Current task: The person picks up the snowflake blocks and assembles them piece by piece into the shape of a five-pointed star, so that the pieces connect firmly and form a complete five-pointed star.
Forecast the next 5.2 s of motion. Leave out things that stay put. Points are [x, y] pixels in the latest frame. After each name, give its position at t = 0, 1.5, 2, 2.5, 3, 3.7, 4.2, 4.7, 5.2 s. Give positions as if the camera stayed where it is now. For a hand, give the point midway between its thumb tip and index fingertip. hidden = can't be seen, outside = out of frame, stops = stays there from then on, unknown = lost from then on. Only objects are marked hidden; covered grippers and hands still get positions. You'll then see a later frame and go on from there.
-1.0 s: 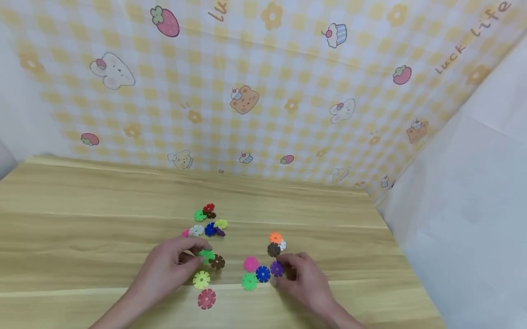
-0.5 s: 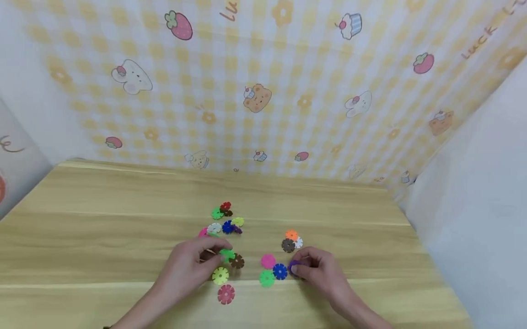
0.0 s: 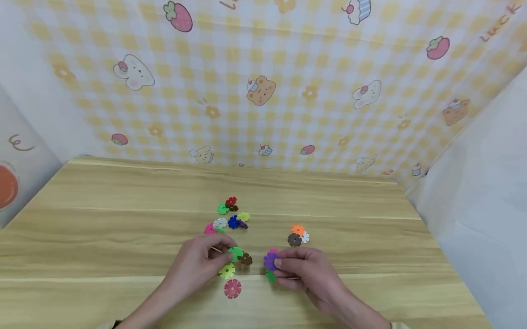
green and brown snowflake block pair: [240, 257] [242, 261] [241, 260] [239, 257] [229, 275] [195, 239] [189, 236] stops
purple snowflake block: [271, 261] [255, 263] [251, 261] [248, 259] [239, 272] [203, 233] [197, 231] stops
blue snowflake block: [286, 265] [286, 265] [286, 265] [286, 265] [286, 265] [286, 265] [286, 265] [291, 266] [278, 278]
left hand: [232, 255] [238, 263] [237, 260] [237, 259] [224, 270] [184, 239] [177, 239] [215, 267] [222, 271]
right hand: [271, 262] [255, 265] [251, 263] [248, 260] [255, 279] [292, 280] [284, 267] [287, 269] [278, 282]

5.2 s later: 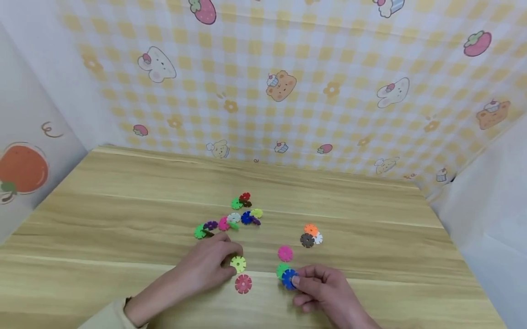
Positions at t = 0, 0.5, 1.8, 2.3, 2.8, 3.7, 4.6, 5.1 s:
blue snowflake block: [290, 279] [282, 276] [262, 267] [262, 266] [252, 262] [253, 265] [248, 262] [249, 262]
yellow snowflake block: [238, 264] [238, 261] [251, 263] [250, 263] [240, 261] [242, 262] [238, 259] [239, 259]
left hand: [233, 267] [231, 263] [244, 265] [243, 265] [233, 262] stops
right hand: [290, 283] [281, 279] [262, 267] [269, 271] [325, 252] [298, 237] [298, 257] [281, 254]

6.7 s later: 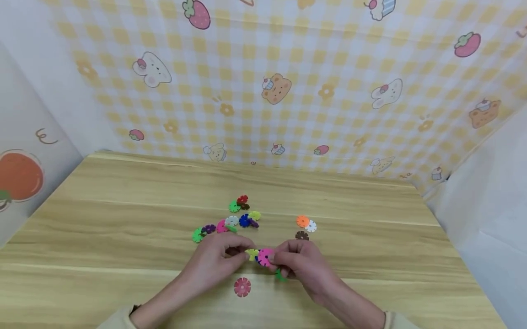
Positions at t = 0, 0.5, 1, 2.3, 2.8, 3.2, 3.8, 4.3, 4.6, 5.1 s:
blue snowflake block: [258, 260] [259, 274] [258, 277] [248, 259] [249, 259] [251, 260] [258, 266] [258, 269] [257, 269] [248, 277]
yellow snowflake block: [252, 254] [250, 265] [250, 268] [237, 253] [238, 252] [240, 253] [249, 255] [254, 258] [253, 255] [242, 262]
pink snowflake block: [266, 258] [262, 266] [259, 268] [248, 250] [248, 251] [250, 252] [259, 258] [262, 262] [260, 260] [253, 267]
green snowflake block: [280, 275] [280, 275] [280, 275] [280, 275] [283, 272] [282, 282] [282, 262] [276, 264] [272, 262] [264, 268]
left hand: [249, 256] [250, 265] [247, 270] [234, 255] [235, 255] [237, 255] [247, 258] [252, 260] [251, 256] [245, 263]
right hand: [267, 261] [263, 268] [259, 272] [282, 276] [280, 278] [283, 279] [283, 266] [277, 267] [274, 266] [266, 271]

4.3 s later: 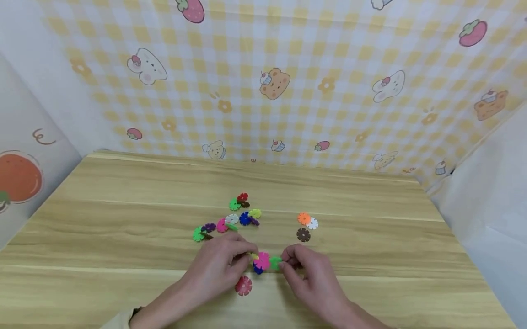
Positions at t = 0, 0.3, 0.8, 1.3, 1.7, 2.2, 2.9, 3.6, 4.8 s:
blue snowflake block: [259, 269] [257, 268] [248, 277] [244, 278] [237, 270] [234, 271] [223, 264] [223, 260] hidden
yellow snowflake block: [254, 258] [253, 255] [242, 261] [238, 262] [229, 258] [224, 261] [212, 259] [214, 249] [225, 246]
pink snowflake block: [262, 261] [260, 259] [253, 267] [248, 267] [240, 260] [234, 260] [221, 255] [224, 250] [237, 253]
green snowflake block: [276, 263] [272, 262] [264, 267] [262, 267] [253, 260] [247, 255] [232, 247] [236, 244] [248, 251]
blue, yellow and purple snowflake cluster: [250, 218] [250, 218] [250, 218] [250, 218] [250, 218] [250, 218] [249, 219] [283, 232] [276, 252]
left hand: [252, 259] [250, 255] [245, 263] [239, 263] [231, 261] [223, 266] [210, 263] [213, 253] [238, 256]
right hand: [277, 266] [274, 265] [266, 271] [262, 269] [269, 269] [270, 238] [250, 222] [278, 238] [272, 246]

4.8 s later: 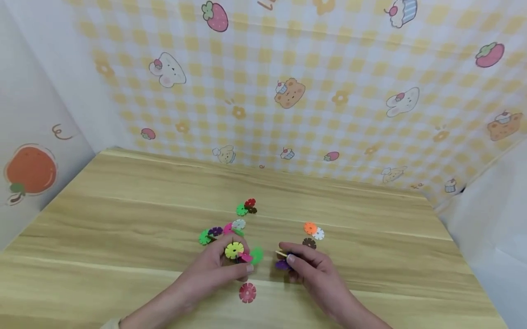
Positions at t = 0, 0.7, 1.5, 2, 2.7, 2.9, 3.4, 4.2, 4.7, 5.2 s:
blue snowflake block: hidden hidden [238, 267] [229, 277] [217, 290] [203, 291] [192, 292] [233, 286] [250, 279] [255, 282]
yellow snowflake block: [234, 250] [236, 252] [234, 259] [234, 271] [205, 288] [190, 289] [180, 290] [221, 285] [236, 275] [241, 279]
pink snowflake block: [245, 258] [247, 261] [245, 265] [234, 269] [217, 276] [201, 279] [190, 280] [220, 277] [241, 274] [246, 279]
green snowflake block: [256, 256] [259, 263] [258, 266] [256, 271] [229, 271] [215, 270] [203, 271] [233, 272] [250, 269] [256, 273]
blue, yellow and purple snowflake cluster: [284, 260] [280, 265] [276, 264] [274, 263] [240, 248] [224, 247] [211, 248] [230, 253] [244, 254] [249, 257]
red snowflake block: [247, 292] [247, 292] [247, 292] [247, 292] [247, 292] [247, 292] [248, 289] [264, 266] [264, 266] [268, 268]
left hand: [247, 261] [250, 265] [253, 269] [259, 276] [239, 255] [224, 254] [212, 252] [228, 256] [240, 259] [246, 259]
right hand: [280, 253] [270, 267] [267, 261] [263, 259] [274, 284] [251, 293] [243, 295] [264, 271] stops

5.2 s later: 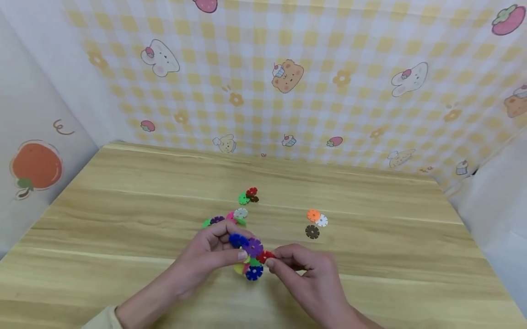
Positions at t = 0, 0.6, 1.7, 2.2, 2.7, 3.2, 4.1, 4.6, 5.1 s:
blue snowflake block: [254, 271] [244, 281] [273, 305] [270, 296] [261, 299] [263, 294] [268, 294] [234, 290] [199, 291]
yellow snowflake block: [240, 269] [230, 278] [262, 314] [263, 312] [256, 311] [258, 309] [263, 310] [230, 307] [197, 310]
pink snowflake block: [245, 269] [237, 275] [262, 302] [258, 299] [250, 301] [252, 296] [258, 296] [224, 293] [190, 298]
green snowflake block: [255, 262] [250, 268] [264, 283] [253, 282] [245, 284] [247, 280] [252, 280] [218, 278] [181, 284]
blue, yellow and purple snowflake cluster: [245, 247] [247, 249] [248, 261] [230, 274] [223, 277] [226, 273] [230, 276] [195, 277] [156, 288]
red snowflake block: [267, 258] [268, 260] [270, 259] [250, 255] [242, 258] [244, 254] [249, 257] [213, 256] [173, 263]
orange snowflake block: [314, 215] [314, 215] [314, 215] [314, 215] [314, 215] [317, 207] [289, 258] [289, 245] [289, 249]
left hand: [245, 249] [246, 254] [261, 262] [243, 259] [235, 262] [237, 258] [243, 260] [209, 260] [170, 266]
right hand: [264, 264] [266, 266] [268, 255] [309, 263] [313, 215] [318, 210] [291, 259] [292, 250] [231, 251]

